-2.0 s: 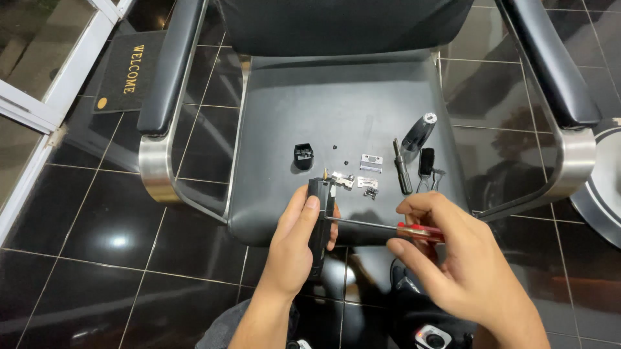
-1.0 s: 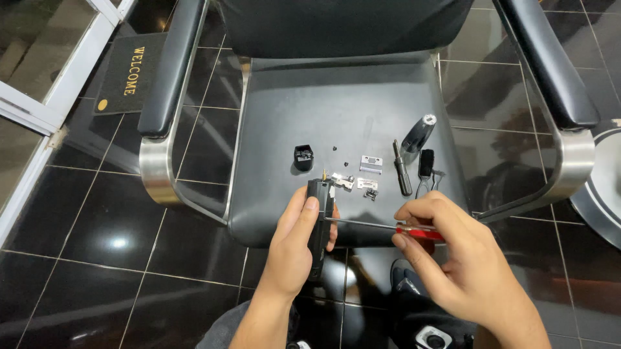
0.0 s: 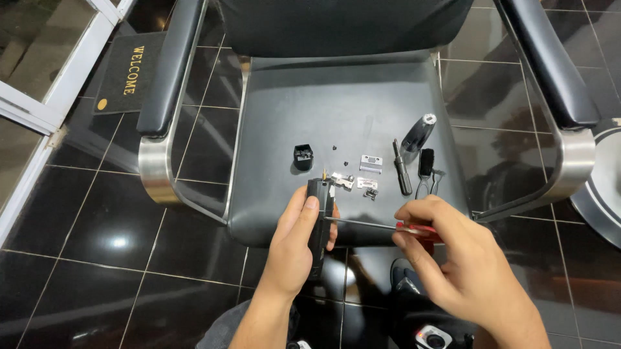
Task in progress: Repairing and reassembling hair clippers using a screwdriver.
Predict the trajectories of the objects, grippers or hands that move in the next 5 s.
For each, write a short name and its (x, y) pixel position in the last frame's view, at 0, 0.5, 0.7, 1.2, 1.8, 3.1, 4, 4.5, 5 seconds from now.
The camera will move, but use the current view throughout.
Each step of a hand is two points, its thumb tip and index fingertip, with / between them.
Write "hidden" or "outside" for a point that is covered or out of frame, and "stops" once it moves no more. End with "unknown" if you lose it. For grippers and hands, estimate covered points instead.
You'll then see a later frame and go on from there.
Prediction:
right hand: (398, 237)/(402, 218) (401, 242)/(400, 221) (399, 240)/(400, 215) (400, 233)/(406, 214) (404, 246)/(400, 220) (401, 243)/(399, 220) (412, 247)/(394, 232) (409, 247)/(391, 240) (403, 257)/(386, 238)

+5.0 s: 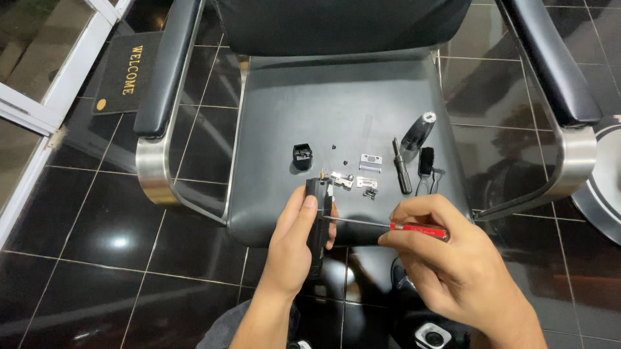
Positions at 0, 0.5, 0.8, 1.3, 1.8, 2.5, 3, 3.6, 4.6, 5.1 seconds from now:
black hair clipper body: (318, 227) (320, 227) (318, 227) (318, 227) (317, 226) (342, 239) (353, 243) stops
left hand: (310, 198)/(332, 192) (311, 197)/(333, 192) (311, 197)/(332, 195) (310, 197)/(332, 192) (309, 196)/(331, 196) (329, 201)/(360, 198) (341, 208)/(372, 208) stops
right hand: (404, 256)/(386, 238) (395, 235)/(391, 209) (400, 235)/(392, 211) (399, 242)/(392, 217) (404, 248)/(391, 229) (396, 255)/(410, 224) (398, 246)/(428, 216) (419, 232)/(433, 211) (414, 240)/(440, 224) (415, 239)/(439, 223)

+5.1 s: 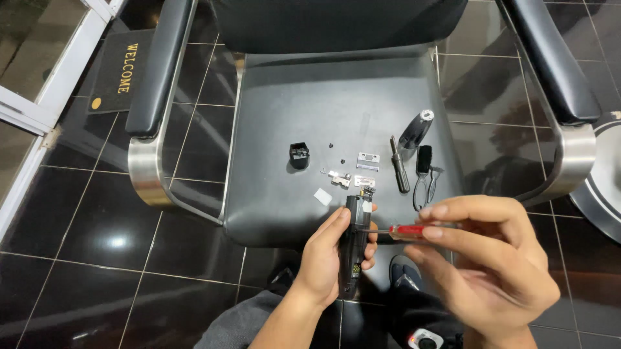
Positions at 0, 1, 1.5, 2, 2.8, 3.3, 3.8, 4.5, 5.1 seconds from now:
black hair clipper body: (354, 244) (319, 222) (315, 213) (317, 214) (314, 214) (339, 200) (341, 198) (352, 191) (354, 192)
red-handled screwdriver: (395, 232) (410, 292) (377, 295) hidden hidden hidden hidden hidden hidden
left hand: (343, 209)/(373, 209) (299, 193)/(325, 188) (289, 192)/(312, 177) (283, 188)/(307, 178) (283, 186)/(307, 180) (289, 195)/(294, 174) (279, 185)/(273, 166) (297, 195)/(275, 164) (297, 194)/(290, 154)
right hand: (412, 238)/(436, 222) (368, 206)/(363, 211) (325, 227)/(318, 233) (321, 235)/(330, 205) (316, 239)/(323, 205) (338, 218)/(343, 195) (340, 215)/(346, 193) (351, 209)/(357, 188) (352, 209)/(359, 189)

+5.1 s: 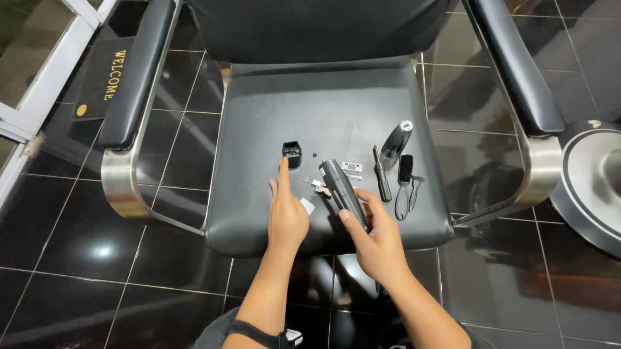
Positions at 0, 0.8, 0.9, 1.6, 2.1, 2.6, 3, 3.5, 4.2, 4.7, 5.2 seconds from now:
black hair clipper body: (345, 197) (343, 196) (344, 195) (340, 196) (338, 199) (337, 199) (337, 200) (337, 198) (331, 210) (311, 214) (319, 219)
red-handled screwdriver: hidden hidden hidden hidden hidden hidden hidden hidden hidden (372, 224) (382, 234)
tiny silver screw: hidden hidden hidden (289, 196) (291, 195) (282, 184) stops
left hand: (290, 199)/(282, 159) (297, 196)/(283, 153) (294, 197)/(282, 151) (287, 201)/(276, 201) (294, 199)/(288, 196) (279, 188)/(278, 187) (271, 193)/(274, 187) (275, 194)/(273, 188) (325, 207)/(337, 187) (305, 204)/(318, 195) (318, 209)/(328, 195)
right hand: (343, 214)/(350, 193) (342, 214)/(351, 193) (342, 214)/(351, 193) (338, 214)/(345, 194) (336, 214)/(343, 195) (336, 217)/(342, 195) (336, 216)/(342, 196) (347, 209)/(338, 202) (352, 218)/(326, 220) (370, 214)/(361, 196) (390, 235)/(398, 226)

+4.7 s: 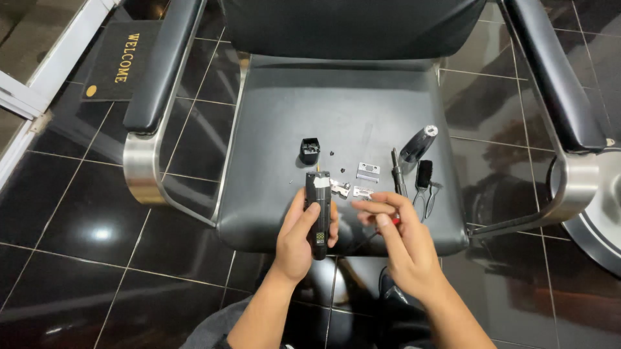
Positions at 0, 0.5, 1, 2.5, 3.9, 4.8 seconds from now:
black hair clipper body: (319, 214) (328, 220) (332, 221) (317, 215) stops
red-handled screwdriver: (382, 228) (395, 240) (392, 238) (377, 228) (375, 225) (373, 224)
left hand: (315, 204)/(328, 195) (327, 210)/(337, 196) (332, 215)/(339, 199) (320, 211)/(326, 184) stops
right hand: (381, 218)/(372, 199) (405, 242)/(412, 233) (397, 242)/(403, 233) (377, 227)/(384, 221) (379, 228)/(381, 223) (377, 223)/(381, 221)

